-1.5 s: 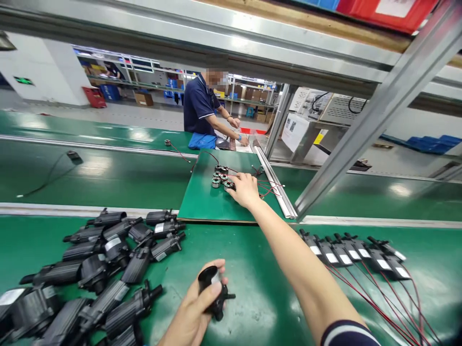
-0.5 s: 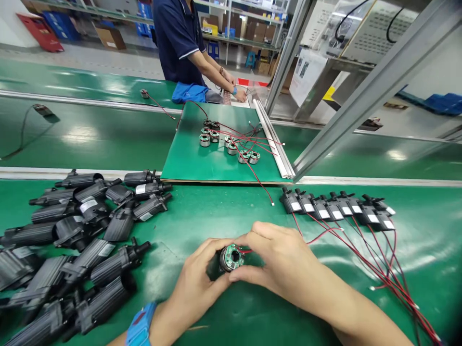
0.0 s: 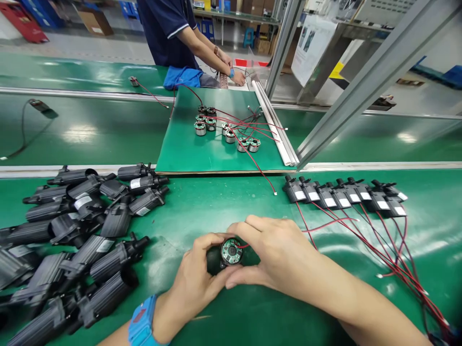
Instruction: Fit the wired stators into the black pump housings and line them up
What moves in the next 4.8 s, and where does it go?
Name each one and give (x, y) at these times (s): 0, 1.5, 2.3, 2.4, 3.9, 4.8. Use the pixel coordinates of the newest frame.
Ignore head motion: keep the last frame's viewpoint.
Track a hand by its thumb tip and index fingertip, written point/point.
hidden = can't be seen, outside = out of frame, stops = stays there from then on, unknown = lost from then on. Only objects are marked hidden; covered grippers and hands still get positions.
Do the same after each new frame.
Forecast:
black pump housing: (220, 258) (276, 211) hidden hidden (282, 201) (282, 201)
black pump housing: (119, 258) hidden (205, 236) (205, 235) (212, 245) (214, 278)
stator with red wires: (230, 136) (230, 136) (226, 130) (224, 128) (217, 239) hidden
right hand: (226, 287)/(234, 241) (273, 216)/(289, 220) (220, 130)/(232, 127) (219, 128)/(232, 127) (214, 262)/(218, 242) (233, 290)/(224, 265)

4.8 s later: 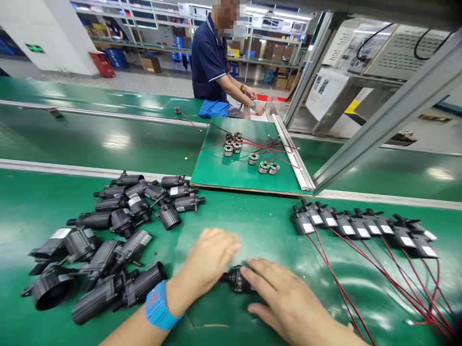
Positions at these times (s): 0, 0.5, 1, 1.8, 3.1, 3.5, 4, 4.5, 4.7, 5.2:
black pump housing: (240, 280) (292, 223) stops
black pump housing: (188, 203) (208, 212) (222, 236) (232, 249) (230, 248) (234, 258) (253, 251) (278, 225) stops
black pump housing: (168, 215) (168, 215) (168, 215) (168, 215) (168, 215) (168, 215) (173, 213) (207, 233) (209, 228) (232, 242)
stator with red wires: (263, 167) (263, 167) (263, 167) (240, 248) (234, 245) hidden hidden hidden hidden hidden
stator with red wires: (274, 168) (274, 168) (274, 168) (274, 168) (274, 168) (274, 168) (274, 168) (274, 168) (274, 167) (247, 222)
left hand: (234, 243)/(237, 241) (207, 222)/(204, 207) (228, 240)/(225, 220) (243, 259)/(233, 222) (236, 257)/(246, 251) (245, 260)/(243, 247) (190, 214)/(181, 201) (208, 238)/(207, 223) (214, 235)/(208, 218) (237, 255)/(234, 223)
right hand: (254, 297)/(246, 272) (285, 230)/(295, 230) (270, 169)/(261, 158) (228, 265)/(252, 248) (233, 260)/(237, 240) (276, 282)/(272, 265) (256, 266)/(257, 259) (279, 189)/(278, 182) (270, 169)/(277, 160) (246, 227)/(240, 209)

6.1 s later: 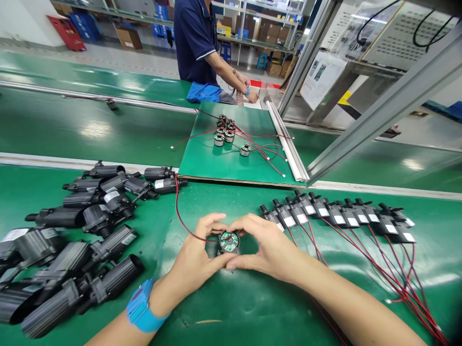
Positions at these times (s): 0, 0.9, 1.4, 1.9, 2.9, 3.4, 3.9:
black pump housing: (225, 245) (227, 245) (226, 240) (261, 226) (268, 219) stops
black pump housing: (168, 185) (168, 185) (168, 185) (168, 185) (194, 199) (230, 245) (232, 253)
stator with red wires: (245, 150) (245, 150) (245, 150) (245, 150) (245, 155) (245, 246) (241, 249)
left hand: (234, 252)/(225, 217) (232, 249)/(230, 231) (222, 242)/(227, 231) (252, 220)/(264, 211) (199, 205)/(196, 183) (238, 257)/(240, 234) (239, 259)/(232, 230)
right hand: (227, 274)/(226, 232) (229, 247)/(227, 243) outside (313, 302)/(292, 303) (246, 159)/(243, 148) (248, 264)/(247, 231) (237, 269)/(242, 239)

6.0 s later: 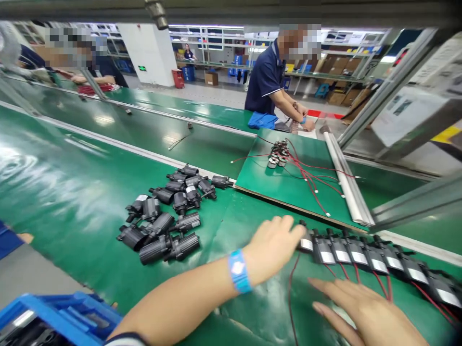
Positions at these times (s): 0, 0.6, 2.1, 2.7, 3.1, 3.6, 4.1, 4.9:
black pump housing: (305, 240) (312, 233) stops
black pump housing: (184, 247) (237, 238) (268, 250) (266, 247) (266, 236) (290, 233) (292, 228) (292, 228)
black pump housing: (186, 224) (186, 224) (186, 224) (186, 224) (186, 224) (186, 224) (192, 218) (259, 248)
stator with red wires: (282, 161) (281, 163) (269, 252) (264, 247) hidden hidden hidden hidden
stator with red wires: hidden hidden (291, 162) (291, 162) (291, 162) (291, 162) (287, 178) (309, 224)
left hand: (285, 239)/(293, 233) (238, 249)/(241, 233) (266, 260)/(265, 237) (258, 259)/(269, 257) (266, 246)/(268, 230) (280, 233)/(295, 228) (198, 220)/(191, 212) (266, 255)/(265, 232)
right hand: (322, 296)/(312, 278) (279, 169)/(278, 161) (274, 270)/(270, 240) (266, 264)/(264, 245) (330, 263)/(318, 251) outside/(320, 325) (289, 188)/(280, 179) (291, 245)/(285, 218)

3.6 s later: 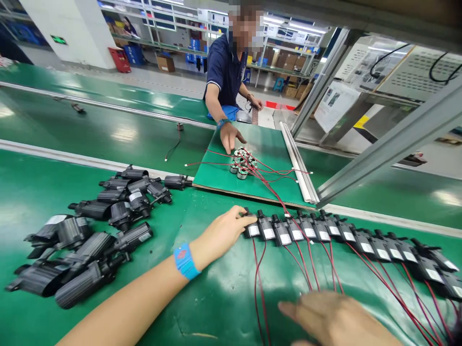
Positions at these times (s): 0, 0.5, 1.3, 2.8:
black pump housing: (134, 237) (139, 232) (222, 247) (221, 251)
stator with red wires: (243, 173) (242, 171) (238, 228) (228, 247)
left hand: (242, 227)/(256, 219) (145, 233)/(135, 226) (228, 254)/(226, 230) (228, 257)/(227, 242)
right hand: (292, 337)/(277, 311) (247, 180)/(239, 172) (244, 243)/(237, 214) (234, 249)/(228, 243)

